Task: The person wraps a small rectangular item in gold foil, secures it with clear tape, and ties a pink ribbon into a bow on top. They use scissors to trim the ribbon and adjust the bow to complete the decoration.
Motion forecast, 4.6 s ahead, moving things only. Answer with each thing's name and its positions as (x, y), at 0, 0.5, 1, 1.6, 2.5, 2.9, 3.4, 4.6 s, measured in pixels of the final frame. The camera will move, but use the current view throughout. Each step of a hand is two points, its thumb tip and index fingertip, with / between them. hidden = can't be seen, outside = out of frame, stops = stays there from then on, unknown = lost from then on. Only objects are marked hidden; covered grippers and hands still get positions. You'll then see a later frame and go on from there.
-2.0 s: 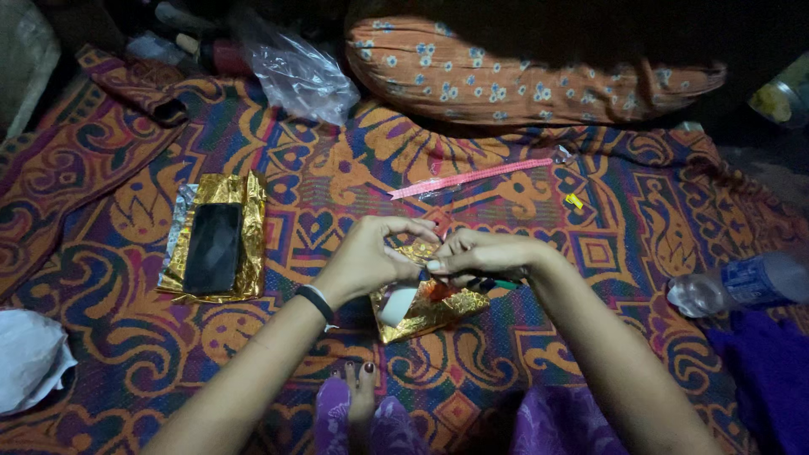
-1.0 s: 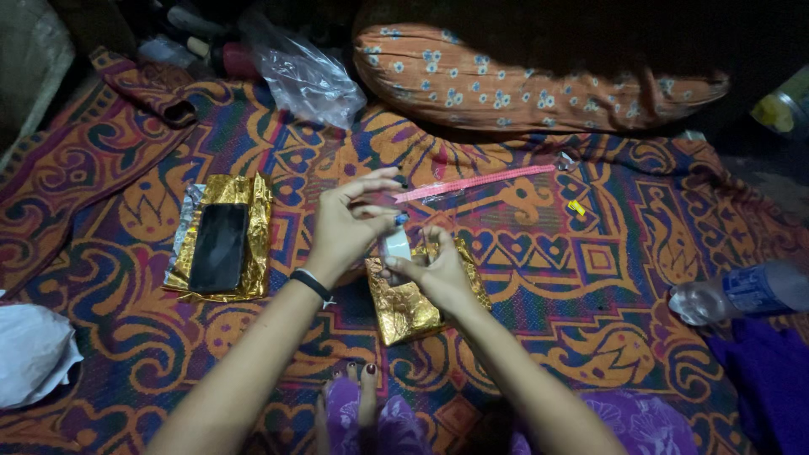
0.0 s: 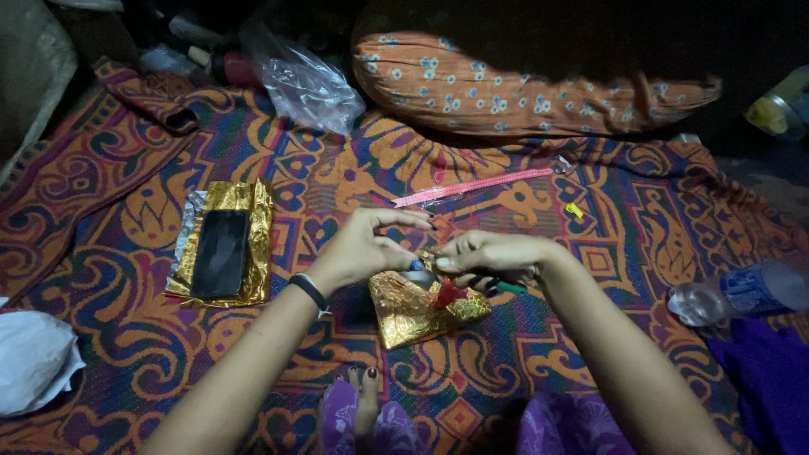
roll of clear tape: (416, 274) (402, 298) (388, 306) (391, 313) (354, 304) (367, 316) (374, 305) (366, 302)
green-handled snip scissors: (496, 283) (493, 272) (495, 274) hidden hidden hidden (543, 319) (543, 319)
pink ribbon bow: (447, 293) (475, 308) (499, 303) stops
left hand: (409, 262)/(425, 230) (414, 265)/(435, 233) (407, 262)/(425, 231) (404, 269)/(417, 200) (385, 243)/(396, 241) (396, 237)/(409, 235) (389, 231)/(402, 236) (402, 234)/(410, 236)
right hand: (438, 265)/(456, 275) (433, 253)/(450, 267) (433, 258)/(449, 272) (501, 238)/(497, 245) (469, 210)/(445, 208) (442, 234)/(426, 227) (421, 260)/(418, 224) (430, 234)/(423, 224)

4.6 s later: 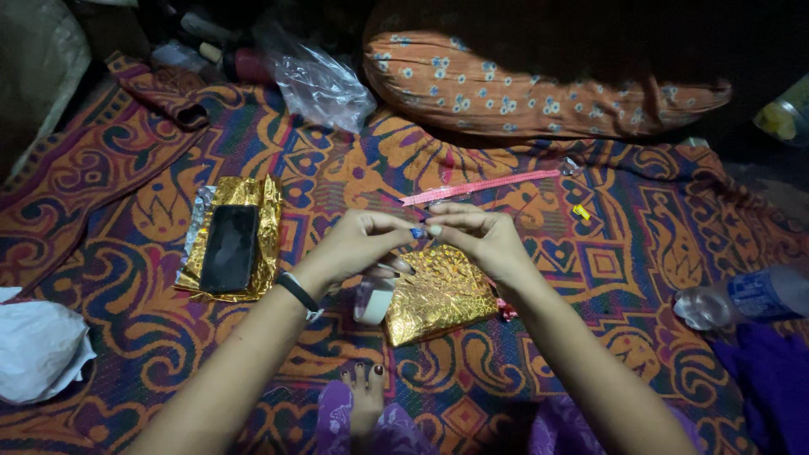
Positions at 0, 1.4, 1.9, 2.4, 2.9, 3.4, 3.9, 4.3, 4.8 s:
roll of clear tape: (372, 301) (387, 311) (396, 313) (390, 302) (389, 293) (381, 301) (315, 278) (328, 272) (402, 322)
pink ribbon bow: (506, 308) (506, 308) (506, 308) (506, 308) (506, 308) (506, 308) (505, 296) (506, 275) (462, 270)
left hand: (409, 233)/(417, 235) (425, 240)/(432, 242) (428, 238)/(435, 245) (423, 238)/(427, 244) (405, 233)/(411, 232) (402, 236)/(407, 225) (343, 230)/(335, 213) (362, 235)/(353, 221) (438, 265)/(429, 251)
right hand: (438, 234)/(431, 224) (460, 240)/(456, 238) (457, 238)/(455, 236) (454, 249)/(453, 243) (464, 243)/(478, 208) (468, 235)/(466, 232) (508, 314)/(521, 268) (507, 281)/(546, 238) (461, 285)/(505, 231)

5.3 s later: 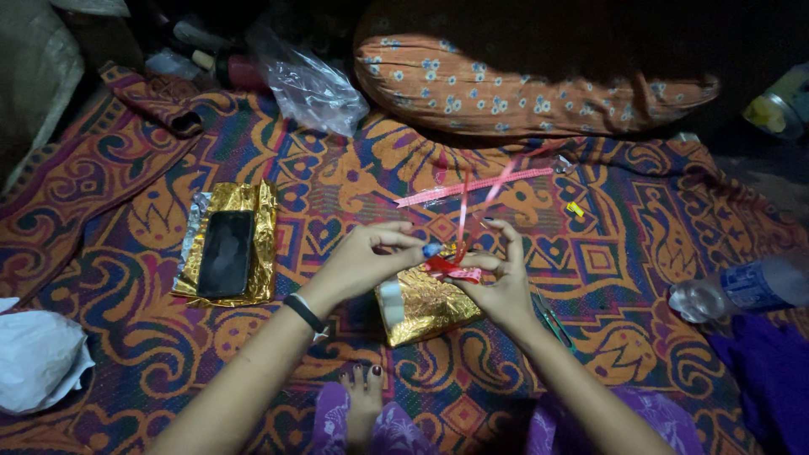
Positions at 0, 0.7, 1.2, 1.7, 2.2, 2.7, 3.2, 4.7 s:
roll of clear tape: (391, 303) (363, 309) (353, 297) (387, 325) (382, 327) (388, 310) (326, 299) (374, 286)
pink ribbon bow: (451, 264) (427, 272) (405, 253) (417, 271) (409, 271) (399, 251) (407, 259) (400, 262)
left hand: (416, 258)/(418, 248) (402, 248)/(394, 243) (383, 234)/(384, 240) (380, 254)/(379, 256) (375, 249)/(380, 247) (386, 240)/(386, 233) (344, 227)/(354, 228) (397, 261)/(384, 225)
right hand: (451, 280)/(488, 224) (482, 278)/(514, 254) (447, 252)/(475, 238) (434, 266)/(456, 278) (431, 282)/(450, 284) (423, 240)/(462, 220) (424, 242)/(454, 220) (445, 234)/(465, 204)

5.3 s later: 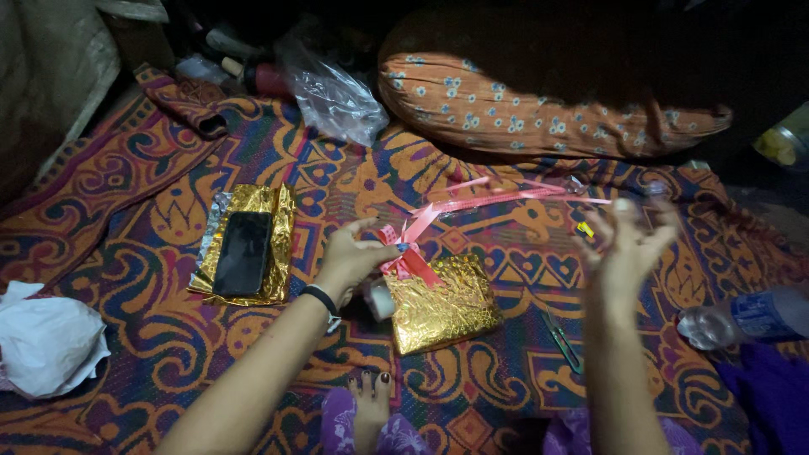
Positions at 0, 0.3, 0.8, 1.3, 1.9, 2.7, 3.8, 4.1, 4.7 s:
roll of clear tape: (377, 300) (368, 306) (378, 309) (386, 304) (395, 303) (392, 303) (363, 301) (350, 304) (351, 300)
pink ribbon bow: (402, 254) (407, 254) (408, 251) (408, 253) (410, 256) (417, 256) (444, 294) stops
left hand: (397, 253)/(374, 221) (404, 252)/(385, 220) (400, 254)/(378, 219) (400, 255)/(378, 220) (406, 258)/(381, 223) (404, 257)/(377, 220) (364, 245)/(357, 226) stops
right hand: (622, 203)/(655, 201) (504, 246)/(496, 238) (430, 249)/(426, 252) (428, 246)/(430, 251) (425, 249)/(454, 219) (438, 246)/(431, 238) (450, 312)/(444, 301) (447, 324)/(442, 313) (449, 313)/(448, 286)

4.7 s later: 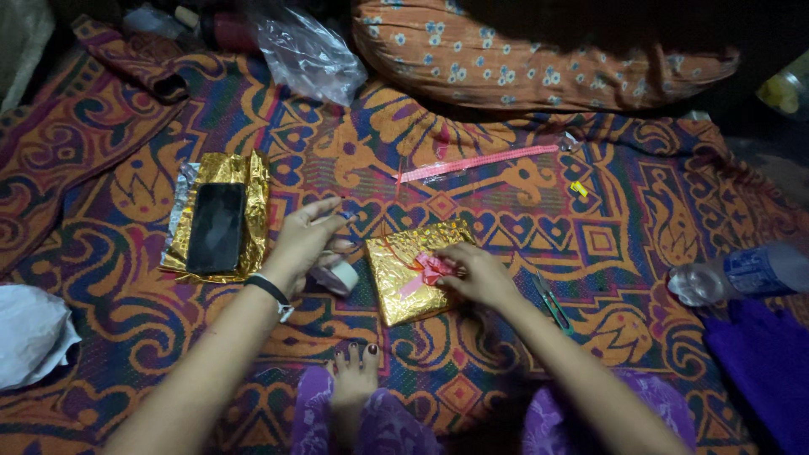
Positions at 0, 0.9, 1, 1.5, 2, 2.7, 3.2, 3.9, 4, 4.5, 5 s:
roll of clear tape: (334, 276) (332, 277) (332, 267) (357, 281) (329, 258) (333, 256) (336, 255) (342, 261) (344, 259) (353, 260) hidden
pink ribbon bow: (432, 268) (425, 270) (422, 269) (410, 274) (404, 274) (417, 275) (430, 271) (434, 272) (436, 271) (440, 271) (438, 259)
left hand: (342, 219)/(339, 201) (339, 215)/(335, 197) (342, 209)/(336, 190) (372, 257)/(365, 251) (389, 242)/(379, 240) (383, 262)/(374, 254) (383, 292)/(376, 286) (375, 302)/(373, 296) (373, 306)/(373, 297) (393, 323)/(378, 301) (361, 272)/(360, 268)
right hand: (438, 283)/(436, 255) (430, 271)/(428, 259) (426, 272)/(425, 254) (403, 266)/(413, 259) (400, 272)/(407, 267) (394, 258)/(401, 247) (410, 247)/(429, 236) (453, 234)/(477, 212) (457, 239)/(478, 204) (459, 236)/(457, 217) (473, 245)/(482, 228)

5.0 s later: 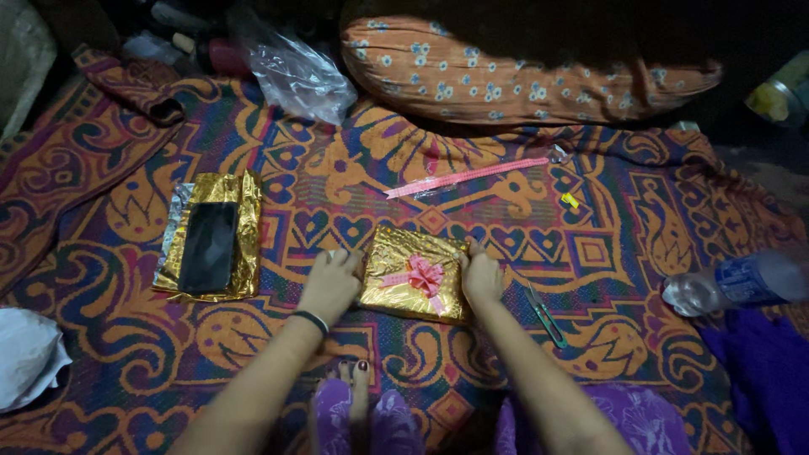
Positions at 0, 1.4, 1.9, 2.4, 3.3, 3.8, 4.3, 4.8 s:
roll of clear tape: hidden (333, 263) (316, 269) (145, 286) (388, 274) (391, 291) (381, 304) (368, 319)
green-handled snip scissors: (545, 317) (545, 317) (545, 317) (553, 335) (376, 368) (366, 379) (352, 383) (467, 280)
left hand: (349, 287)/(347, 284) (343, 300)/(341, 289) (320, 261)/(317, 234) (151, 235)/(123, 189) (374, 292)/(356, 153) (385, 292)/(386, 161) (388, 298)/(390, 165) (380, 299)/(360, 159)
right hand: (462, 258)/(471, 241) (488, 245)/(497, 234) (533, 250)/(553, 244) (526, 312)/(541, 301) (420, 293)/(434, 300) (415, 292)/(442, 303) (418, 278)/(445, 300) (473, 255)/(485, 263)

